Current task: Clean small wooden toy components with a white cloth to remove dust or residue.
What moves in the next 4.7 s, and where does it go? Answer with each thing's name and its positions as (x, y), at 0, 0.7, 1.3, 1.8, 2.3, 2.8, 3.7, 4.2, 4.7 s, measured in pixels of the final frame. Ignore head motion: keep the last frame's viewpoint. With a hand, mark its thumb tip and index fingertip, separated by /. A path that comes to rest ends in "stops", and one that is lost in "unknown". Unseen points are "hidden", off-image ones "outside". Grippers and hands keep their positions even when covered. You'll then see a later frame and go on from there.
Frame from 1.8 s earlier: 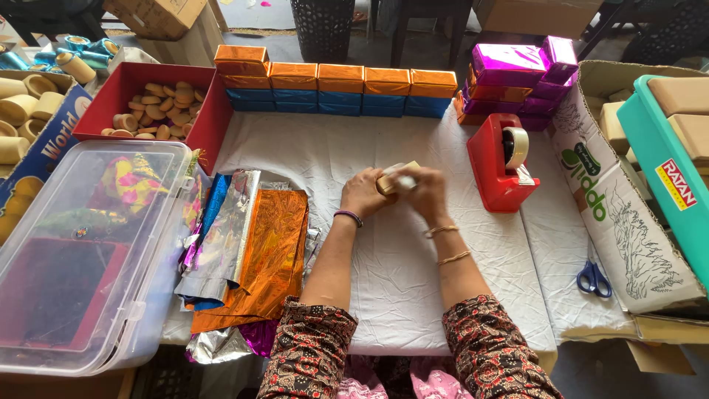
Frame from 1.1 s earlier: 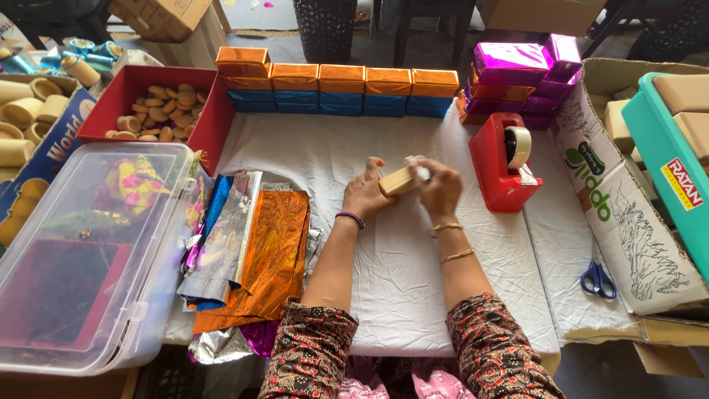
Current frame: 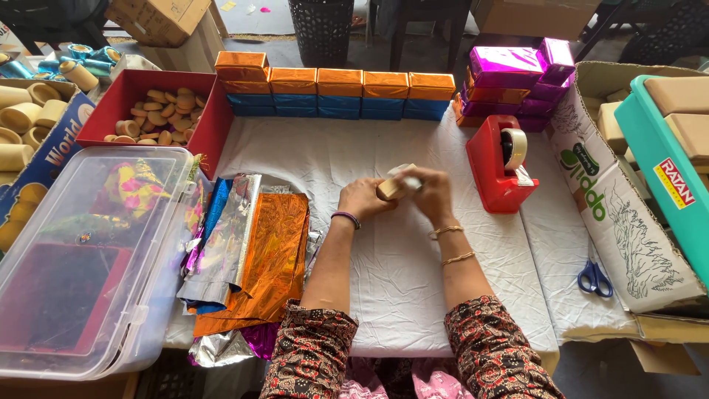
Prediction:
wooden box with swivel lid: (394, 186) (399, 184) (398, 174) (376, 172) (375, 174) stops
small white cloth: (407, 177) (427, 172) (408, 182) (393, 184) stops
left hand: (397, 205)/(388, 188) (396, 205)/(389, 185) (402, 185)/(388, 180) (364, 159)/(378, 161) (367, 161)/(360, 145) (363, 160)/(366, 144) (361, 159)/(368, 149) (357, 158)/(359, 144) (356, 160)/(360, 148)
right hand: (397, 179)/(398, 172) (416, 171)/(419, 165) (398, 184)/(395, 178) (388, 185)/(383, 175) (389, 186)/(385, 174) (385, 188)/(381, 179) (382, 192)/(374, 182) (381, 194)/(375, 184) (383, 188)/(378, 179)

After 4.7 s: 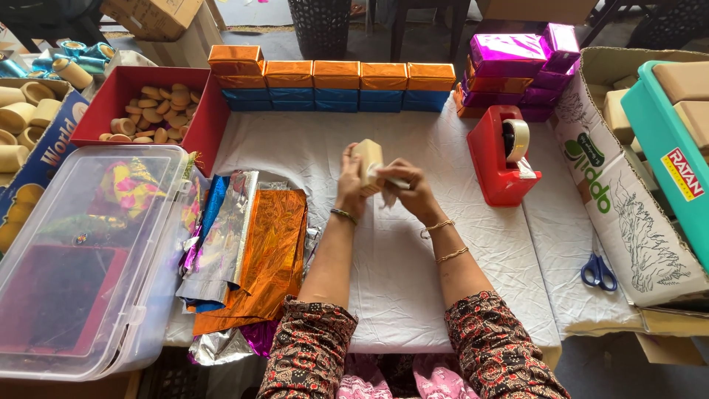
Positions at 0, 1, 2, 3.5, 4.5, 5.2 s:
wooden box with swivel lid: (369, 166) (369, 167) (374, 164) (372, 168) (369, 165) (383, 175)
small white cloth: (388, 183) (387, 188) (393, 182) (385, 176) (385, 177) (404, 155)
left hand: (354, 156)/(358, 143) (355, 153)/(363, 144) (361, 150)/(369, 141) (361, 154)/(374, 146) (357, 151)/(362, 140) (376, 157)/(384, 146)
right hand: (382, 183)/(376, 175) (380, 192)/(371, 179) (386, 187)/(378, 176) (382, 179)/(376, 168) (381, 178)/(375, 168) (398, 164)/(395, 147)

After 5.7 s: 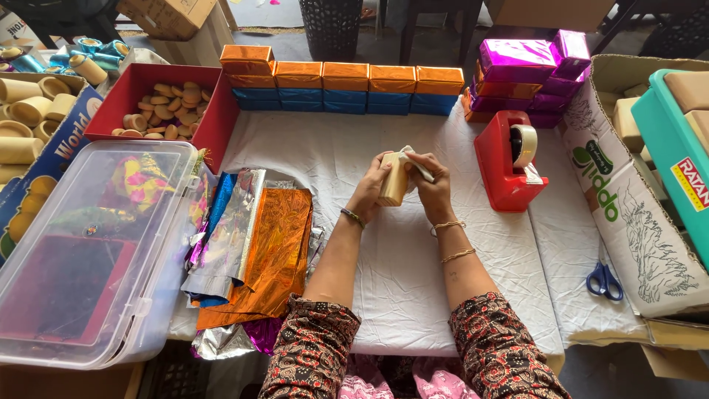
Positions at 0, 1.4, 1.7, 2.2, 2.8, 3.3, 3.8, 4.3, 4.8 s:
wooden box with swivel lid: (393, 180) (387, 177) (374, 169) (375, 170) (389, 181) (394, 179) (387, 164) (366, 164) (369, 169)
small white cloth: (415, 163) (410, 164) (390, 189) (389, 190) (415, 168) (419, 164) (412, 170) (388, 179) (387, 187)
left hand: (387, 161)/(393, 152) (380, 158)/(390, 151) (362, 156)/(368, 145) (362, 156)/(370, 147) (384, 164)/(391, 155) (386, 161)/(394, 153) (383, 156)/(367, 141) (346, 148)/(365, 146) (354, 151)/(362, 139)
right hand: (407, 168)/(405, 154) (400, 168)/(398, 156) (383, 193)/(375, 181) (381, 193)/(373, 181) (407, 172)/(404, 155) (409, 166)/(406, 151) (406, 163)/(403, 151) (381, 184)/(376, 173) (379, 195)/(373, 183)

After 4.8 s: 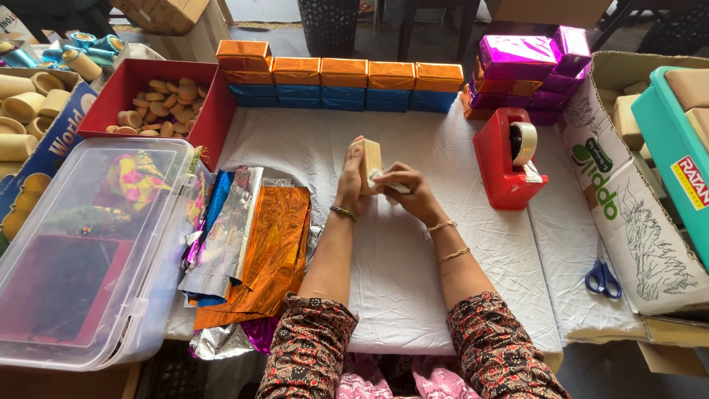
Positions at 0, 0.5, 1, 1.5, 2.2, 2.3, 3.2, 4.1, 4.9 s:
wooden box with swivel lid: (370, 166) (368, 166) (372, 166) (373, 169) (389, 179) (388, 180) (390, 176) (396, 186) (360, 163)
small white cloth: (388, 184) (388, 187) (387, 187) (386, 189) (406, 164) (405, 162) (415, 163) (432, 160) (386, 171)
left hand: (354, 148)/(362, 136) (351, 147)/(363, 141) (357, 147)/(368, 142) (357, 149)/(370, 146) (383, 156)/(394, 150) (383, 158)/(393, 151) (387, 154)/(395, 148) (390, 160)/(402, 162) (333, 156)/(343, 151)
right hand: (379, 192)/(374, 181) (379, 195)/(373, 185) (381, 198)/(375, 187) (382, 198)/(373, 186) (400, 171)/(395, 157) (400, 171)/(393, 158) (408, 167)/(405, 156) (423, 156)/(428, 146) (385, 174)/(383, 163)

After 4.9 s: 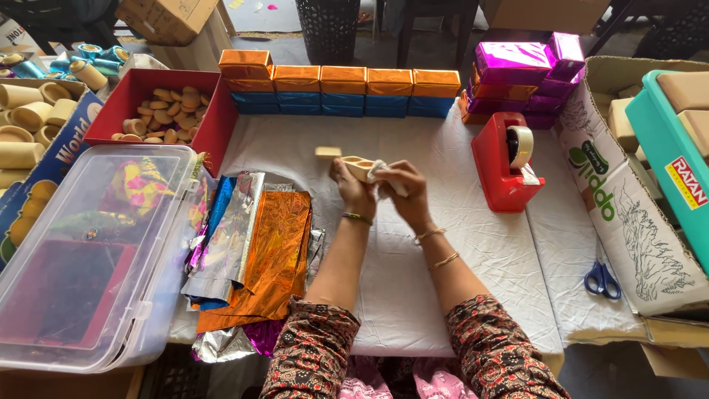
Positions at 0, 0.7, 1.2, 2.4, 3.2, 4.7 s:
small white cloth: (384, 177) (379, 182) (388, 180) (390, 180) (376, 191) (381, 186)
left hand: (332, 164)/(341, 158) (335, 162)/(347, 156) (330, 160)/(343, 157) (329, 158)/(339, 153) (329, 155)/(332, 151) (338, 148)/(355, 147)
right hand: (383, 181)/(381, 170) (374, 188)/(370, 176) (378, 188)/(376, 177) (379, 187)/(376, 176) (370, 195)/(366, 187) (376, 188)/(369, 179)

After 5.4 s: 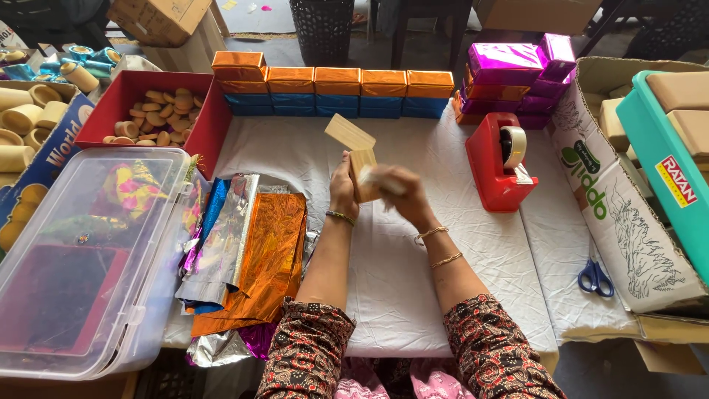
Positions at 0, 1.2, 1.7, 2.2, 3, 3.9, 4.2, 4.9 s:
wooden box with swivel lid: (364, 174) (369, 170) (371, 170) (369, 174) (382, 182) (387, 186) (371, 179) (382, 185)
small white cloth: (380, 183) (387, 193) (388, 189) (389, 185) (401, 178) (412, 171) (392, 189) (404, 173)
left hand: (341, 154)/(358, 151) (351, 156)/(372, 153) (356, 157)/(365, 153) (366, 155)/(346, 145) (382, 162)/(370, 154) (383, 159)/(388, 159) (351, 156)/(368, 158) (375, 160)/(381, 158)
right hand: (383, 180)/(381, 163) (377, 201)/(373, 189) (382, 192)/(378, 182) (379, 192)/(375, 182) (399, 179)/(398, 168) (401, 173)/(399, 164) (380, 200)/(374, 190) (392, 181)/(390, 171)

